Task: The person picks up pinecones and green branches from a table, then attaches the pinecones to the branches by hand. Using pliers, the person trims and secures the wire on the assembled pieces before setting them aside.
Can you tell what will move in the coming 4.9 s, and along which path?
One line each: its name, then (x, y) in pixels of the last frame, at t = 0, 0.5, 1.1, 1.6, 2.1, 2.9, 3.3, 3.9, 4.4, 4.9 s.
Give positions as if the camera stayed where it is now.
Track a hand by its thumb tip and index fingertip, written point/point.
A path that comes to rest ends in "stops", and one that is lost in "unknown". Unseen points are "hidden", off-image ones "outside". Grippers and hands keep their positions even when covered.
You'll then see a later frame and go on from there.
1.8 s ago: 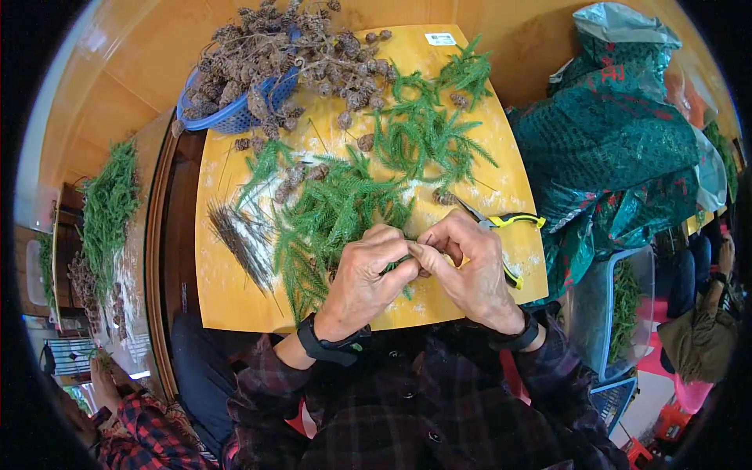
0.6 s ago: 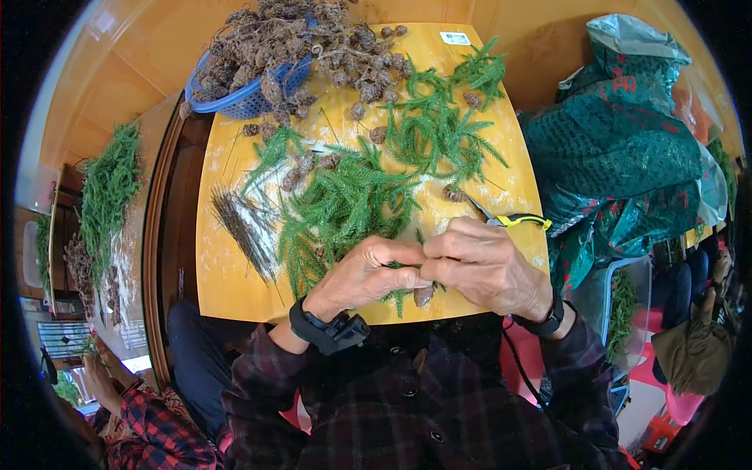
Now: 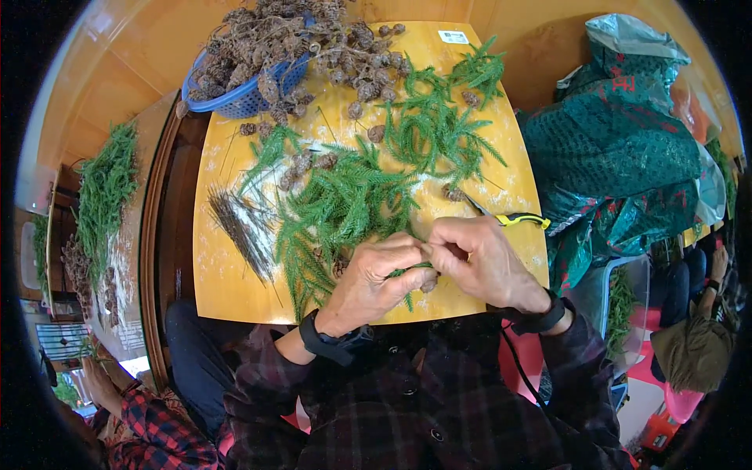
yellow-handled needle-nose pliers: (490, 219) (490, 219) (490, 219) (490, 219) (490, 219) (490, 219) (490, 219) (490, 219) (494, 232) (456, 294)
green sprig with wired pinecone: (423, 274) (423, 302) (422, 304) (424, 304) (423, 273) (421, 278) (421, 275) (415, 261) (415, 256) (412, 252)
left hand: (432, 274)/(431, 273) (424, 296)/(430, 290) (423, 301)/(430, 296) (425, 299)/(434, 300) (428, 278)/(428, 274) (427, 293)/(427, 289) (423, 280)/(426, 276) (405, 267)/(408, 252) stops
right hand: (425, 261)/(443, 259) (440, 282)/(426, 264) (441, 283)/(427, 262) (437, 291)/(432, 269) (432, 257)/(443, 261) (426, 273)/(446, 274) (450, 244)/(460, 258) (490, 264)/(508, 205) (502, 259)/(513, 218) (460, 320)/(470, 292)

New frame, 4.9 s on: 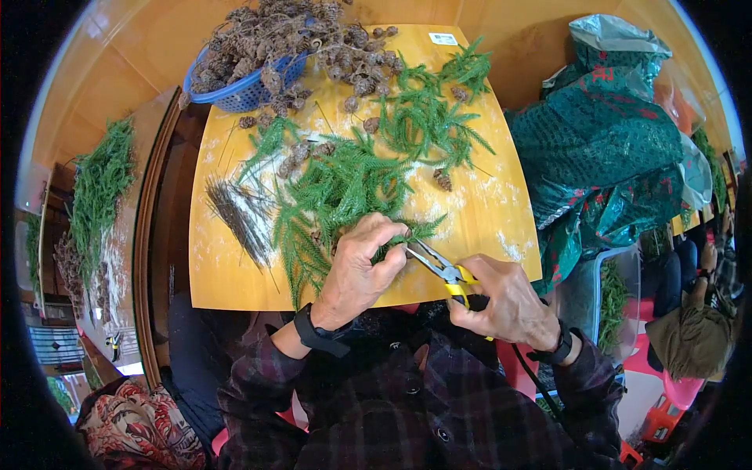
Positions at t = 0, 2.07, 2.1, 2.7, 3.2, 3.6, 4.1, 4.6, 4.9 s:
yellow-handled needle-nose pliers: (451, 274) (463, 253) (462, 254) (468, 248) (459, 250) stops
green sprig with wired pinecone: (407, 236) (407, 261) (407, 262) (412, 251) (402, 262) stops
left hand: (396, 251)/(401, 233) (405, 256)/(410, 257) (405, 257)/(409, 258) (409, 256)/(407, 253) stops
right hand: (456, 301)/(464, 273) (476, 274)/(484, 250) (477, 274)/(485, 250) (492, 265)/(502, 244) (474, 268)/(485, 242) (473, 270)/(481, 247) stops

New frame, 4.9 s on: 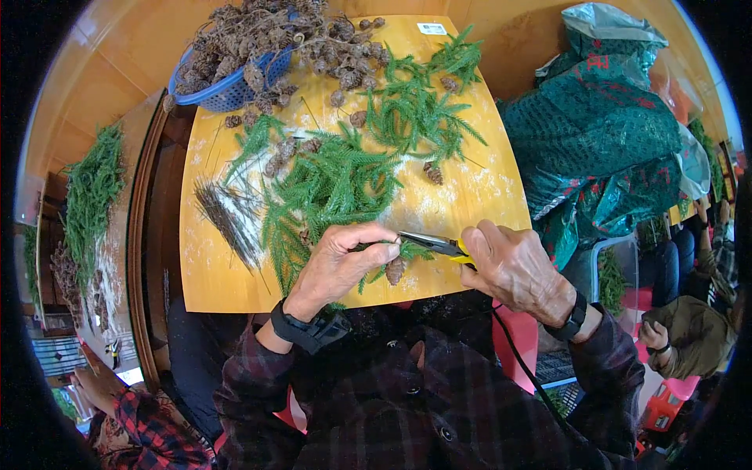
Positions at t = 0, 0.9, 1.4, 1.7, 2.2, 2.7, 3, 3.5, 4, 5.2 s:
yellow-handled needle-nose pliers: (450, 247) (452, 267) (455, 267) (454, 267) (450, 272) (494, 199) (485, 202) (479, 211) stops
green sprig with wired pinecone: (396, 256) (396, 251) (400, 248) (401, 247) (401, 247) (405, 254) (409, 247) (418, 258) (423, 259) hidden
left hand: (389, 251)/(394, 250) (398, 266)/(400, 247) (400, 263)/(398, 249) (400, 264)/(399, 250) (400, 266)/(401, 253) (395, 255)/(400, 244) (389, 250)/(399, 237) (395, 256)/(407, 246) (402, 265)/(399, 259) (382, 250)/(392, 258)
right hand: (469, 265)/(478, 245) (469, 294)/(468, 280) (470, 295)/(474, 281) (468, 293)/(475, 279) (467, 297)/(471, 287) (497, 223)/(510, 219) (483, 223)/(501, 208) (438, 259)/(442, 223) (426, 258)/(425, 251) (628, 289)/(627, 294)

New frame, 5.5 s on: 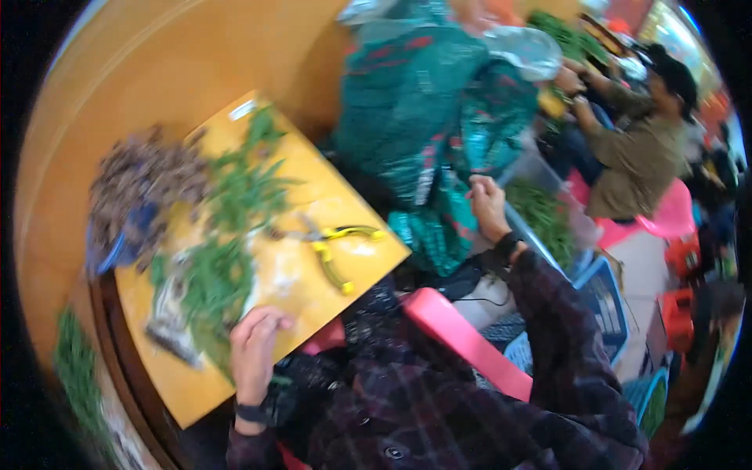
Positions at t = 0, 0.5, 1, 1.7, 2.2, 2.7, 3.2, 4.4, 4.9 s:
brown pinecone: (193, 213) (193, 213) (193, 213) (192, 212) (209, 261) (233, 308) hidden (259, 274) (261, 256)
brown pinecone: (211, 221) (211, 221) (209, 219) (193, 218) (174, 216) stops
left hand: (269, 316)/(281, 316) (273, 322)/(287, 323) (286, 330)/(295, 326) (287, 332)/(295, 329) (252, 321)/(260, 313) (233, 311)/(247, 302) (247, 315)/(247, 316) (207, 282)/(204, 270) (247, 285)/(240, 267)
right hand: (478, 182)/(472, 179) (286, 231)/(284, 228) (220, 222)/(212, 210) (203, 213)/(196, 218) (198, 239)/(202, 249) (218, 277)/(222, 285) (249, 304)/(250, 303) (249, 254)/(249, 274) (254, 232)/(254, 252)

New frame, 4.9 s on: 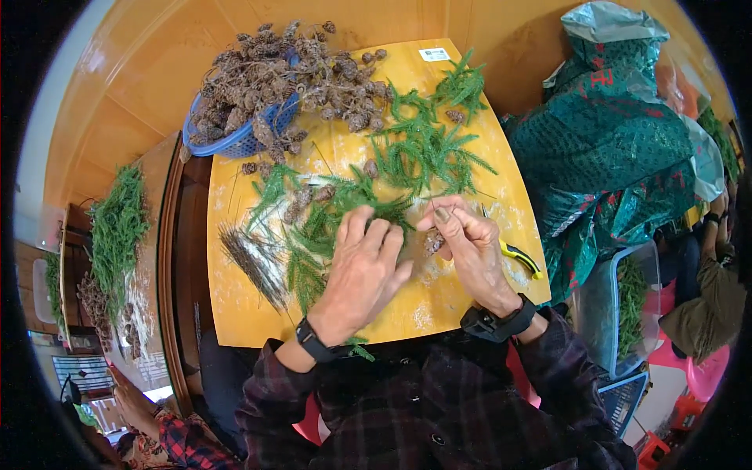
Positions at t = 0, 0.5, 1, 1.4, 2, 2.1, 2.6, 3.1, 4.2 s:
brown pinecone: (435, 242) (439, 245) (445, 265) (448, 251) (443, 286) (447, 269) (451, 262) (450, 261) (429, 262)
green conifer sprig: (382, 215) (358, 206) (382, 234) (380, 242) (390, 253) (393, 245) (395, 230) (401, 229) (397, 248)
left hand: (391, 255)/(396, 235) (326, 199)/(337, 194) (347, 222)/(367, 219) (360, 236)/(363, 211) (389, 256)/(388, 230) (392, 252)/(387, 222) (378, 243)/(388, 226) (394, 279)/(397, 250) (391, 258)/(392, 245)
right hand: (440, 214)/(422, 230) (449, 214)/(428, 227) (444, 229)/(422, 253) (450, 217)/(429, 241) (439, 254)/(428, 281) (448, 237)/(433, 266) (456, 222)/(441, 251) (454, 222)/(437, 248) (430, 249)/(423, 247)

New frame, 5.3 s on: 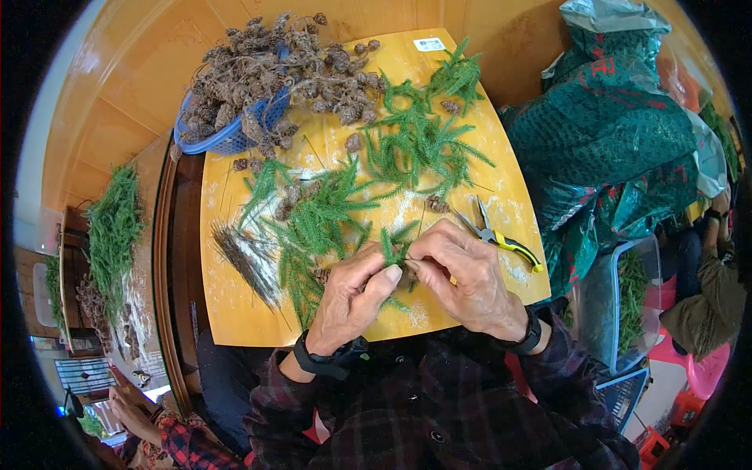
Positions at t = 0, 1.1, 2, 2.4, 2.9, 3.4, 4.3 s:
brown pinecone: (409, 277) (419, 338) (416, 292) (403, 313) (400, 313) (394, 322) (390, 327)
green conifer sprig: (394, 253) (417, 313) (403, 287) (408, 298) (406, 299) (404, 317) (401, 316)
left hand: (398, 271)/(395, 270) (413, 317)/(406, 322) (406, 296)/(405, 288) (399, 299)/(403, 297) (399, 297)/(409, 297) (397, 302)/(398, 313) (394, 307)/(406, 309)
right hand: (413, 262)/(416, 254) (416, 305)/(411, 292) (408, 266)/(412, 268) (408, 280)/(405, 278) (406, 286)/(406, 280) (412, 303)/(416, 292) (410, 311)/(409, 280)

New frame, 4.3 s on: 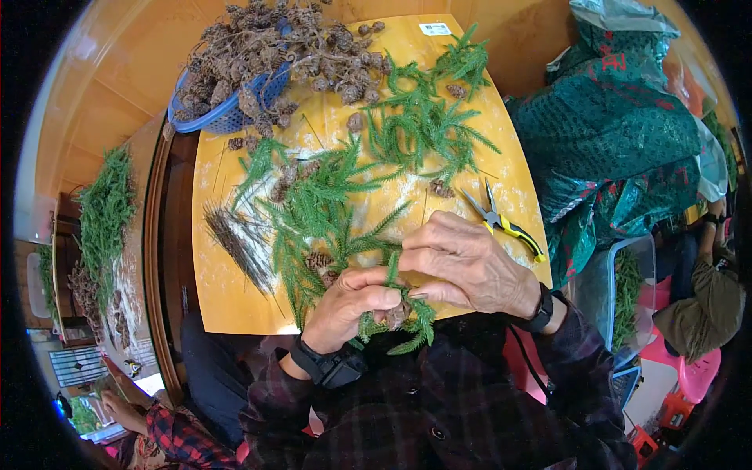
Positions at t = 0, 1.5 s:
right hand: (414, 298)/(414, 265) (430, 296)/(426, 268)

